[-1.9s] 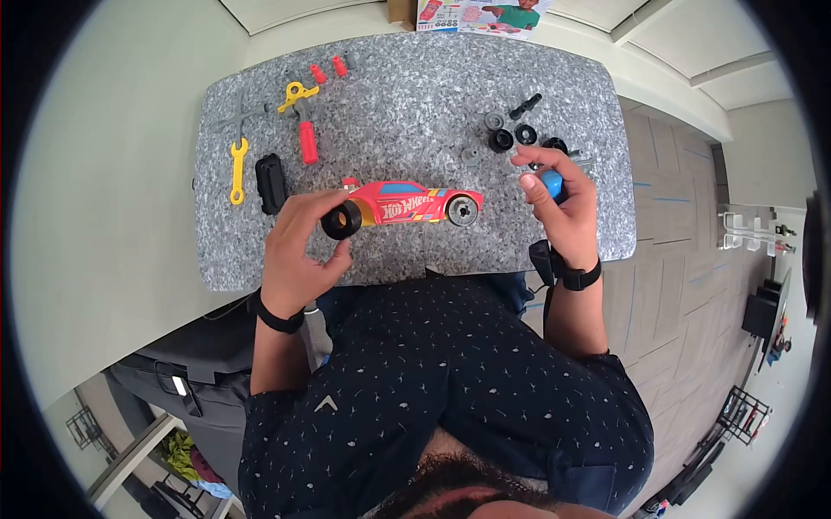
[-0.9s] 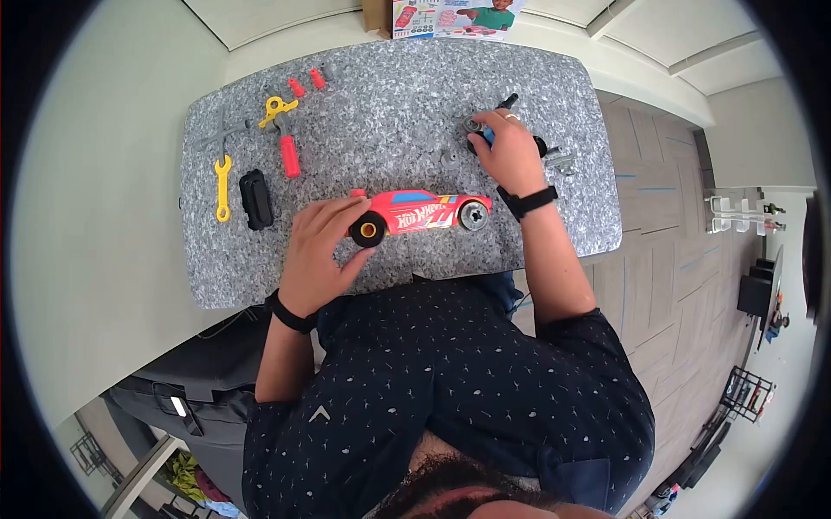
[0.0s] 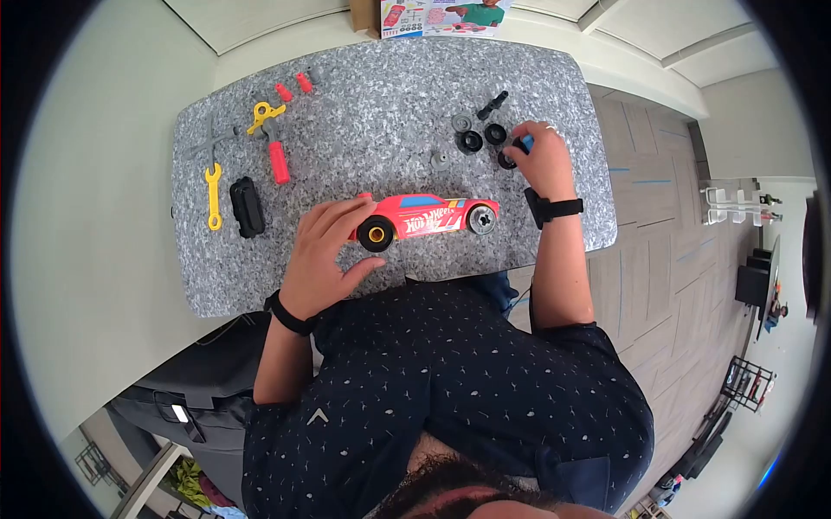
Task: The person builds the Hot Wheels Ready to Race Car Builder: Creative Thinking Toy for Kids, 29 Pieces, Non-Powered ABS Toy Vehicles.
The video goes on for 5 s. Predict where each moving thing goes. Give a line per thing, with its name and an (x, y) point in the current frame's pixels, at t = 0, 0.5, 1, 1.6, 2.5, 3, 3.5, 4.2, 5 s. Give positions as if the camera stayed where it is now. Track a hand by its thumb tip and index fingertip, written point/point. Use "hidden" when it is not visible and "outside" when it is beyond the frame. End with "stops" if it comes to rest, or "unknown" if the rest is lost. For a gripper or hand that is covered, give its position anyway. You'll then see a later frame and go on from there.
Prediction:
blue toy screwdriver: (526, 143) (518, 159) (517, 196) (399, 236) (397, 237) (541, 143) (502, 112) (443, 202) (400, 226)
black wheel rim: (508, 158) (508, 155) (472, 194) (372, 236) (374, 236) (375, 236) (375, 236) (375, 236) hidden
black bolt: (486, 112) (486, 112) (486, 112) (486, 112) (486, 112) (486, 112) (487, 112) (358, 234) (374, 239)
left hand: (379, 261)/(374, 203) (376, 268)/(363, 202) (379, 267)/(367, 206) (383, 259)/(367, 201) (386, 254)/(368, 205) (388, 259)/(368, 201) (372, 254)/(343, 196) (363, 243)/(350, 214) (382, 249)/(378, 223)
right hand: (513, 150)/(517, 134) (505, 172)/(511, 148) (482, 196)/(480, 178) (379, 246)/(370, 222) (381, 250)/(381, 225) (517, 143)/(522, 123) (489, 114)/(494, 100) (424, 222)/(411, 195) (401, 237)/(375, 210)

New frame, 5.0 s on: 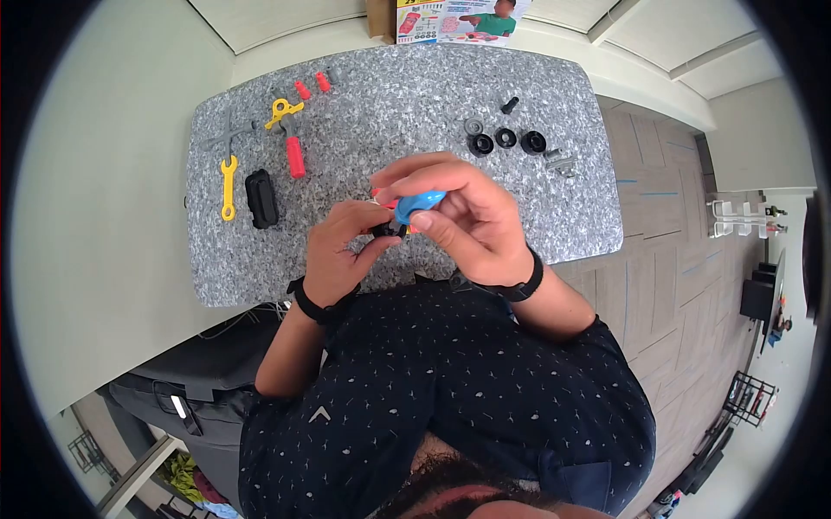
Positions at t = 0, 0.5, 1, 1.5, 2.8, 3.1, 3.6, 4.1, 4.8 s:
red and yellow toy car: (428, 217) (430, 216) (425, 217) (429, 215) (440, 212) (433, 211) (416, 199) (406, 198) (438, 249)
blue toy screwdriver: (417, 208) (379, 205) (383, 213) (381, 211) (537, 167) (523, 156) (551, 193) (453, 234) (444, 265)
large black tire: (387, 230) (390, 238) (389, 238) (389, 238) (402, 233) (392, 233) (356, 222) (357, 212) (394, 237)
large black tire: (532, 143) (532, 143) (532, 143) (532, 143) (532, 143) (524, 152) (534, 182) (418, 227) (411, 261)
left hand: (395, 240)/(392, 214) (382, 237)/(381, 214) (381, 233)/(381, 200) (381, 236)/(383, 199) (406, 257)/(425, 195) (384, 243)/(408, 196) (373, 235)/(360, 192) (350, 214)/(375, 211) (386, 229)/(409, 255)
right hand: (416, 220)/(394, 189) (386, 239)/(352, 216) (374, 243)/(362, 204) (377, 245)/(359, 207) (526, 165)/(532, 139) (517, 164)/(520, 139) (518, 200)/(529, 169) (421, 252)/(411, 208) (422, 289)/(410, 229)

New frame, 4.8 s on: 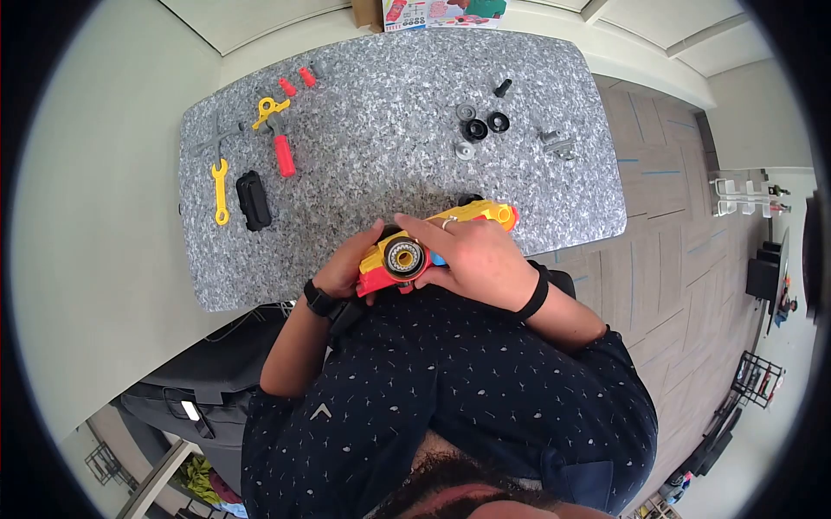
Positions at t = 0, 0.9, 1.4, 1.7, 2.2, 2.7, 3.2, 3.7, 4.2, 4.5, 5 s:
red and yellow toy car: (435, 241) (441, 241) (439, 247) (439, 253) (434, 256) (436, 263) stops
blue toy screwdriver: (439, 259) (522, 131) (523, 128) (472, 197) (413, 222) (418, 220) (535, 128) (510, 100) (487, 159) (437, 246) (467, 188)
large black tire: (388, 231) (403, 212) hidden hidden hidden hidden hidden hidden hidden hidden hidden
large black tire: (405, 257) (402, 247) (389, 237) (393, 242) (386, 244) (385, 252) (388, 258) (390, 261) (381, 261) stops
black wheel rim: (497, 122) (497, 122) (504, 129) (438, 216) (395, 240) (396, 247) (398, 255) stops
black bolt: (503, 88) (503, 88) (503, 88) (503, 88) (503, 88) (503, 88) (503, 88) (499, 93) (455, 158) (408, 257) (396, 257)
left hand: (380, 224)/(405, 248) (403, 274)/(406, 214) (398, 253)/(400, 207) (412, 278)/(406, 215) (411, 274)/(395, 231) (406, 284)/(409, 228) (406, 295)/(414, 224) (400, 298)/(404, 220) (392, 279)/(376, 198) (405, 276)/(402, 228) (401, 273)/(404, 239)
right hand: (418, 285)/(402, 224) (507, 142)/(506, 107) (509, 133)/(503, 116) (442, 225)/(431, 198) (404, 247)/(394, 224) (405, 244)/(404, 224) (515, 133)/(509, 114) (507, 105)/(499, 84) (452, 180)/(431, 150) (421, 281)/(400, 268) (462, 227)/(435, 186)

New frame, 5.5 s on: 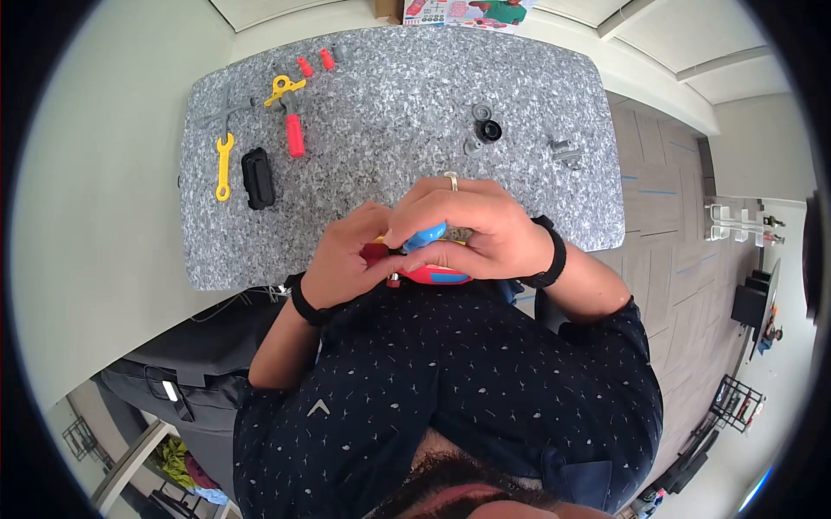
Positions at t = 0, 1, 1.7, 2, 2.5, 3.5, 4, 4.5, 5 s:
red and yellow toy car: (441, 265) (435, 265) (433, 268) (430, 273) (445, 256) (384, 170) (387, 163) (402, 156) (405, 157)
blue toy screwdriver: (422, 237) (399, 235) (401, 267) (395, 271) (563, 164) (432, 231) (504, 141) (466, 196) (475, 189)
large black tire: hidden hidden hidden hidden (405, 247) (401, 127) (412, 125) (431, 121) (435, 120)
black wheel rim: hidden hidden hidden hidden (405, 245) (402, 127) (414, 123) (433, 120) (436, 120)
black bolt: hidden hidden hidden hidden (407, 245) (409, 125) (416, 122) (437, 119) (440, 118)
small black tire: (488, 131) (488, 131) (488, 131) (488, 131) (488, 131) (488, 131) (488, 132) (421, 198) (385, 218)
left hand: (409, 265)/(406, 234) (396, 258)/(408, 227) (395, 262)/(411, 231) (411, 275)/(418, 230) (407, 280)/(417, 214) (421, 256)/(385, 168) (373, 231)/(363, 163) (391, 222)/(383, 156) (386, 220)/(384, 151)
right hand: (409, 271)/(395, 245) (410, 304)/(374, 256) (415, 287)/(382, 255) (408, 280)/(378, 258) (539, 181)/(536, 160) (399, 248)/(414, 224) (490, 150)/(484, 117) (425, 227)/(424, 189) (445, 197)/(442, 165)

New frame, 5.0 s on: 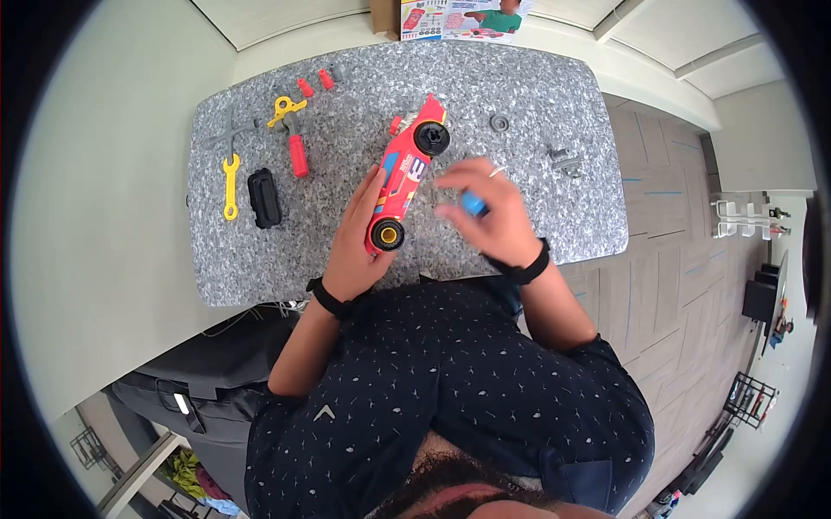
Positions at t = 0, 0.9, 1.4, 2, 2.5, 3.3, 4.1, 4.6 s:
red and yellow toy car: (404, 175) (399, 180) (402, 178) (401, 178) (399, 183) (409, 181) (414, 184) (417, 185)
blue toy screwdriver: (473, 204) (526, 132) (412, 224) (405, 235) (489, 198) (433, 240) (431, 243) (438, 242)
large black tire: (431, 138) (439, 152) (441, 153) (438, 152) (438, 151) (447, 154) (452, 159) (454, 162)
black wheel rim: (432, 138) (441, 152) (443, 153) (439, 152) (440, 151) (448, 154) (453, 158) (455, 162)
black bolt: (435, 136) (443, 152) (445, 152) (443, 150) (442, 150) (452, 154) (457, 159) (459, 162)
small black tire: (387, 235) (367, 233) (369, 238) (368, 237) (369, 235) (380, 239) (388, 246) (391, 248)
gray wheel rim: (499, 123) (508, 130) (364, 241) (355, 240) (361, 236) (373, 240) (379, 249) (383, 249)
gray bolt: (471, 159) (471, 159) (471, 159) (471, 159) (471, 159) (398, 248) (404, 243) (397, 250)
left hand: (389, 237)/(383, 171) (381, 237)/(376, 183) (395, 248)/(380, 184) (392, 247)/(378, 182) (394, 241)/(378, 182) (402, 246)/(389, 186) (408, 253)/(395, 195) (412, 251)/(398, 195)
right hand: (444, 213)/(439, 182) (514, 129)/(514, 118) (384, 237)/(390, 222) (382, 249)/(373, 227) (466, 200)/(466, 176) (404, 253)/(391, 239) (403, 251)/(417, 259) (408, 256)/(421, 244)

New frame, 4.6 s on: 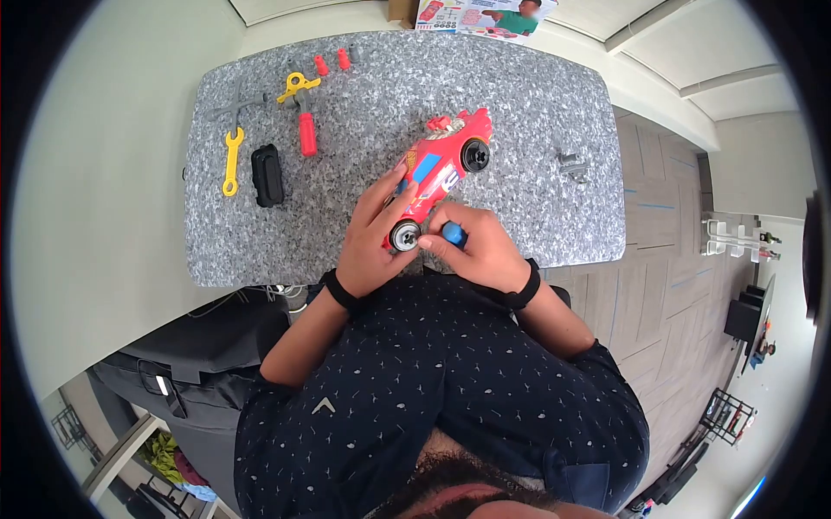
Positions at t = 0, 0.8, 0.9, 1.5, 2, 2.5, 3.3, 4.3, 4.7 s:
red and yellow toy car: (435, 175) (429, 169) (426, 167) (413, 159) (417, 162) (423, 164) (437, 171) stops
blue toy screwdriver: (452, 234) (441, 240) (446, 237) (471, 217) (519, 183) (563, 175) (432, 227) (422, 217) (405, 228)
large black tire: hidden hidden hidden (454, 145) (456, 156) (458, 162) hidden hidden hidden
large black tire: (474, 156) (467, 144) (463, 140) (424, 117) (448, 129) (461, 140) (476, 155) (472, 146) (471, 148)
black wheel rim: (475, 156) (469, 144) (464, 140) (421, 113) (448, 127) (462, 139) (478, 155) (473, 146) (472, 148)
black bolt: (479, 156) (471, 144) (468, 140) (420, 111) (449, 125) (464, 138) (480, 155) (476, 146) (476, 148)
small black tire: (405, 236) (400, 229) (398, 226) (381, 208) (373, 206) (382, 214) (396, 231) stops
gray wheel rim: (405, 236) (400, 229) (398, 226) (377, 207) (372, 205) (382, 214) (396, 231) stops
gray bolt: (408, 239) (413, 232) (414, 230) (446, 208) (509, 176) (508, 162) stops
gray bolt: (567, 158) (567, 158) (567, 158) (567, 158) (567, 158) (565, 159) (402, 231) (397, 229) hidden
left hand: (422, 241)/(416, 183) (419, 241)/(409, 175) (418, 238)/(404, 172) (403, 225)/(377, 165) (382, 215)/(378, 162) (385, 222)/(390, 168) (400, 234)/(408, 185) (399, 235)/(403, 187) (400, 238)/(399, 189)
right hand: (421, 246)/(434, 235) (409, 245)/(416, 222) (412, 246)/(417, 218) (444, 222)/(438, 206) (502, 183)/(507, 172) (554, 173)/(566, 153) (402, 233)/(398, 224) (414, 248)/(391, 204) (404, 257)/(371, 219)

